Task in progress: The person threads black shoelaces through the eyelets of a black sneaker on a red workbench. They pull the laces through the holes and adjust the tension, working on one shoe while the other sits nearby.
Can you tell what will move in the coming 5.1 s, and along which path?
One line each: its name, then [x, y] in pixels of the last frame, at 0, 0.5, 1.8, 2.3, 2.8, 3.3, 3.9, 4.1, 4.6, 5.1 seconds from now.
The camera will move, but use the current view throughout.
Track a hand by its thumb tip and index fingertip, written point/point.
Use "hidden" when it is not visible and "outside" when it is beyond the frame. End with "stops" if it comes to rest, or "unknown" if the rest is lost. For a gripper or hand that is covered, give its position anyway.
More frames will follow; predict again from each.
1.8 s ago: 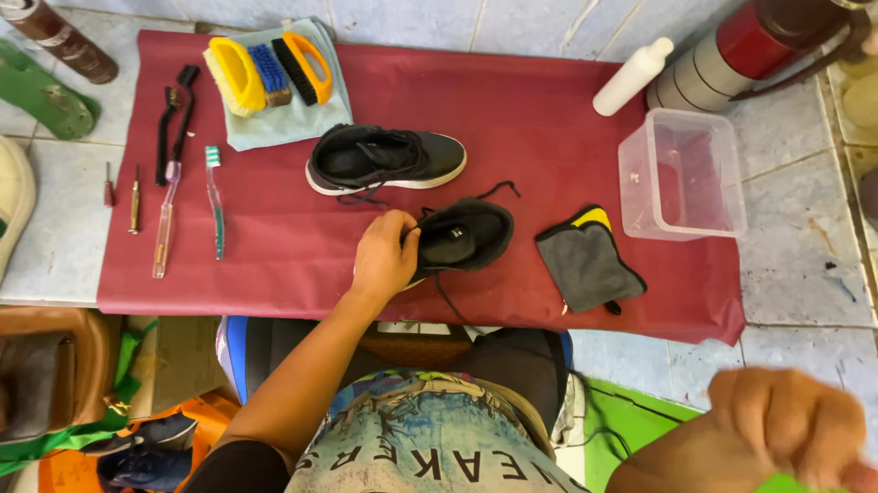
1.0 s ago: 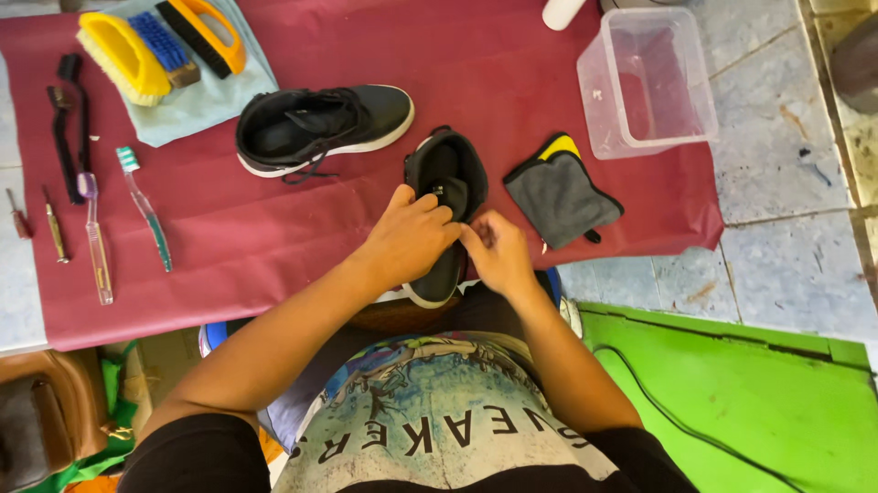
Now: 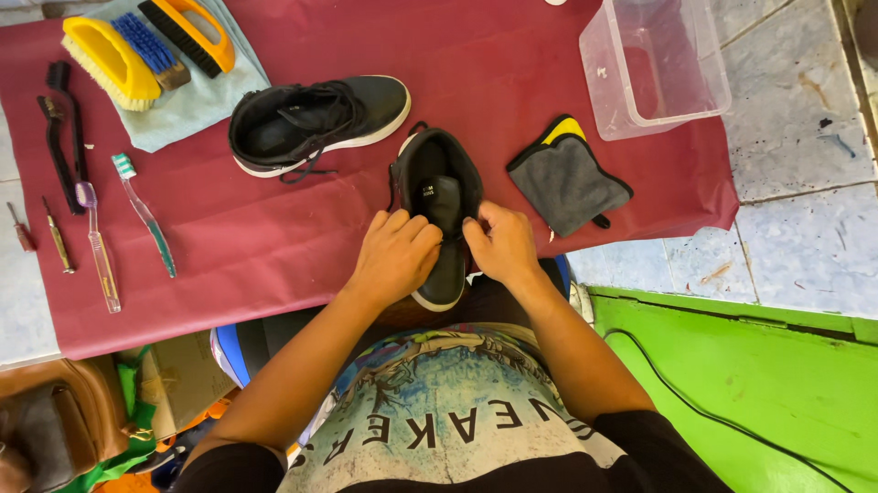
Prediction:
black shoelace: [450, 236] [390, 199] [360, 233] [302, 237] [279, 222] [281, 213] [292, 200] [252, 228] [453, 217] [334, 231]
left hand: [439, 238]/[429, 246] [403, 231]/[400, 221] [320, 238]/[315, 241] [211, 249]/[210, 242] [159, 209]/[138, 192] [145, 186]/[149, 181] [166, 192]/[165, 190] [355, 221]/[341, 200] [431, 229]/[414, 211] [438, 236]/[425, 215]
right hand: [467, 220]/[477, 234] [444, 228]/[450, 220] [438, 226]/[435, 227] [428, 233]/[435, 234] [425, 224]/[428, 218] [435, 219]/[438, 222] [432, 215]/[436, 213] [429, 217]/[434, 216] [485, 203]/[487, 209] [452, 219]/[438, 220]

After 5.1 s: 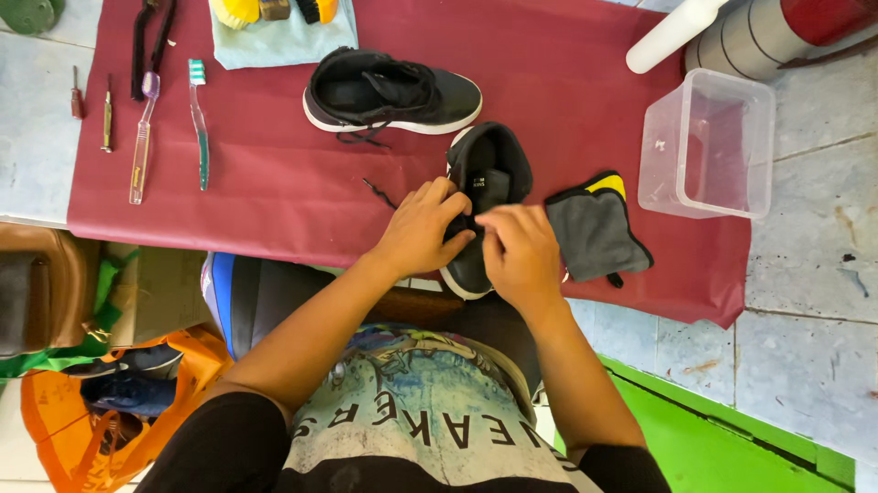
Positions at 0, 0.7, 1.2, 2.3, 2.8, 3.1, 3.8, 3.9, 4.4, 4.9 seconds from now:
black shoelace: [383, 196] [526, 232] [471, 222] [451, 226] [451, 224] [451, 223] [450, 220] [449, 220] [452, 221] [449, 213]
left hand: [467, 238]/[463, 214] [467, 243]/[459, 220] [463, 249]/[463, 220] [441, 227]/[436, 231] [445, 229]/[442, 226] [439, 223]/[439, 225] [444, 227]/[442, 220] [440, 224]/[440, 218] [442, 227]/[443, 222] [440, 222]/[440, 210]
right hand: [490, 224]/[478, 221] [581, 233]/[578, 236] [480, 227]/[476, 217] [476, 224]/[483, 233] [474, 222]/[481, 232] stops

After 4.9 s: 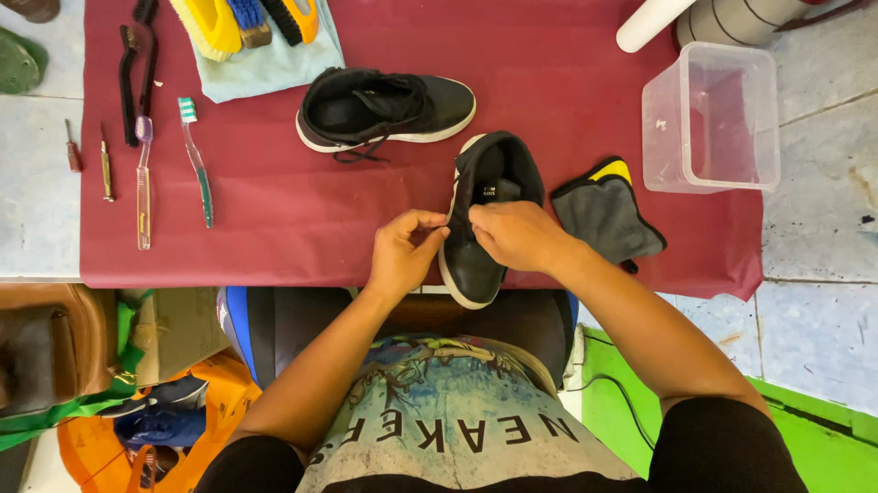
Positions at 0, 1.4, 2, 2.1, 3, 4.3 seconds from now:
black shoelace: [457, 222] [464, 234] [467, 236] [465, 240] hidden [486, 279]
left hand: [448, 231]/[447, 219] [456, 239]/[458, 237] [458, 242]/[458, 238] [457, 241]/[461, 239] [475, 243]/[479, 209] [457, 218]/[461, 212]
right hand: [478, 226]/[483, 234] [473, 234]/[483, 238] [477, 234]/[483, 239] [474, 241]/[478, 240] [479, 230]/[498, 239] [470, 226]/[468, 216]

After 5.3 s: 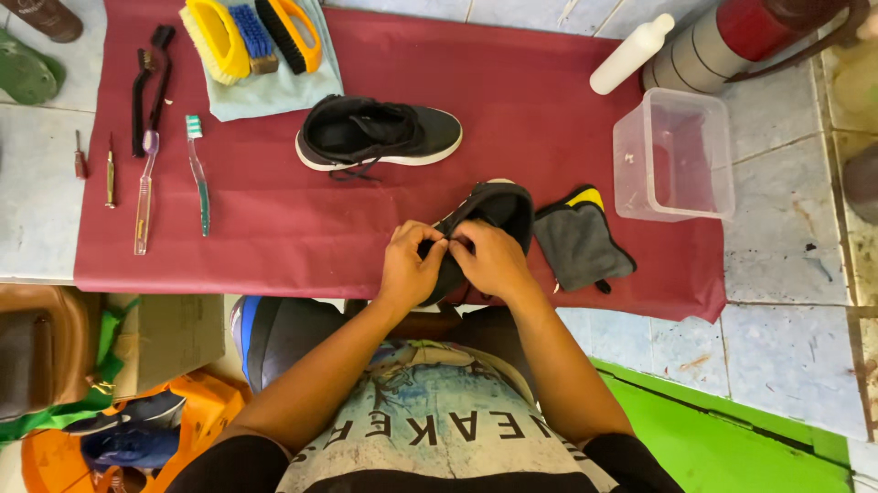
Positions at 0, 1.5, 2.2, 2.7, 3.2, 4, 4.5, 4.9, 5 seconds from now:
black sneaker with white sole: [473, 241] [463, 251] [466, 251] [471, 247] [465, 251] [467, 242] [461, 241] [462, 250] [463, 256]
black shoelace: [464, 292] [434, 232] [435, 237] [446, 229] [449, 242] [515, 295] [541, 304] [482, 270] [479, 270]
left hand: [441, 242]/[439, 239] [419, 214]/[424, 221] [423, 214]/[428, 219] [433, 216]/[436, 219] [441, 230]/[438, 229] [442, 254]/[454, 249] [445, 247]/[452, 243] [453, 257]/[457, 255] [459, 266]/[462, 265]
right hand: [452, 244]/[450, 238] [449, 251]/[456, 260] [448, 252]/[453, 259] [462, 240]/[465, 247] [463, 240]/[459, 248] [615, 280]/[601, 276] [622, 312]/[591, 293] [494, 290]/[493, 287] [498, 260]/[509, 255]

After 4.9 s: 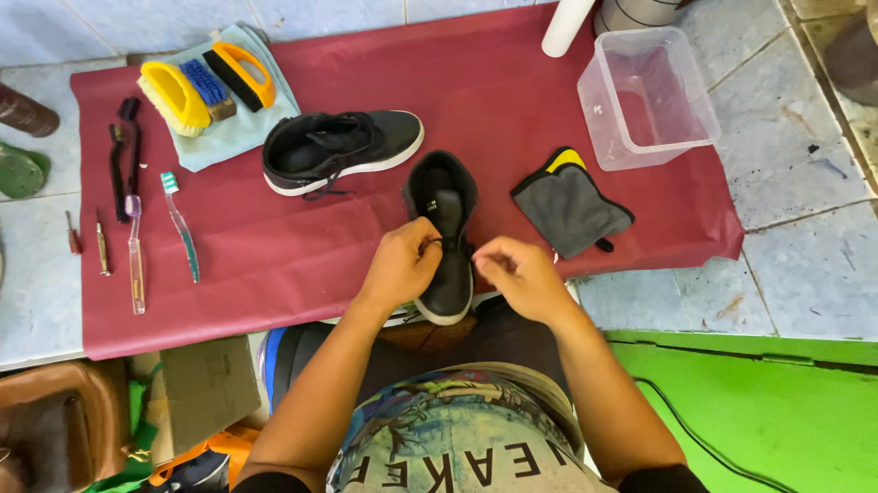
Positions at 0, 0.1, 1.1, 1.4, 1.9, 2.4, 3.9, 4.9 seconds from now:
black sneaker with white sole: [443, 236] [446, 241] [452, 203] [480, 198] [453, 207] [453, 227] [450, 229] [462, 230]
black shoelace: [464, 248] [465, 251] [466, 286] [466, 302] [417, 228] hidden [494, 260] [421, 261]
left hand: [436, 244]/[439, 242] [443, 252]/[446, 250] [466, 225]/[457, 190] [445, 228]/[441, 241] [415, 238]/[406, 220] [460, 225]/[456, 227] [454, 229]/[453, 237] [413, 203]/[410, 206]
right hand: [480, 265]/[479, 263] [482, 237]/[493, 230] [481, 177]/[491, 203] [520, 162]/[523, 181] [486, 174]/[491, 199] [487, 231]/[478, 215] [485, 229]/[492, 233] [489, 208]/[499, 211]

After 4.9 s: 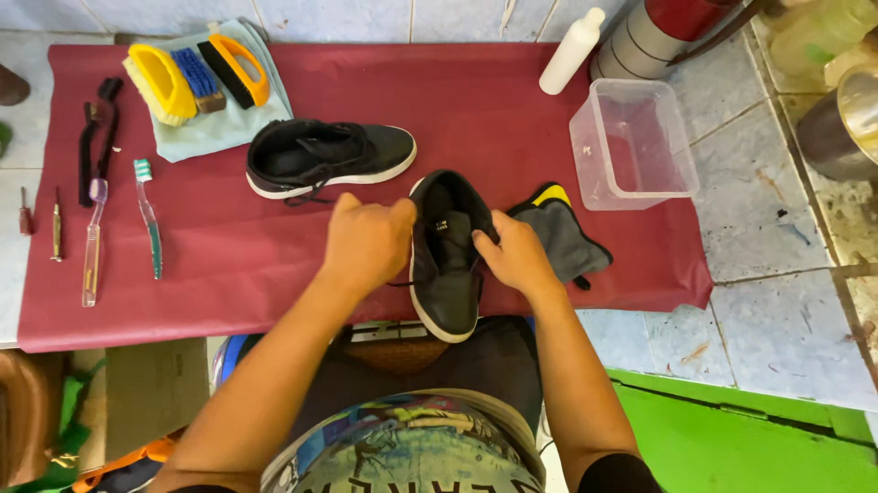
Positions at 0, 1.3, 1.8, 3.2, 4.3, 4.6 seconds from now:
black sneaker with white sole: [447, 255] [447, 245] [452, 245] [434, 245] [432, 251] [425, 245]
black shoelace: [403, 283] [194, 291] [226, 291] [222, 294] [226, 291] [218, 294]
left hand: [401, 223]/[399, 226] [280, 265]/[274, 255] [449, 266]/[462, 251] [436, 262]/[444, 259] [410, 231]/[406, 235] [380, 215]/[377, 219]
right hand: [477, 236]/[486, 240] [489, 230]/[485, 240] [466, 243]/[479, 252] [462, 241]/[472, 251] [457, 254]/[468, 253] [450, 246]/[460, 253]

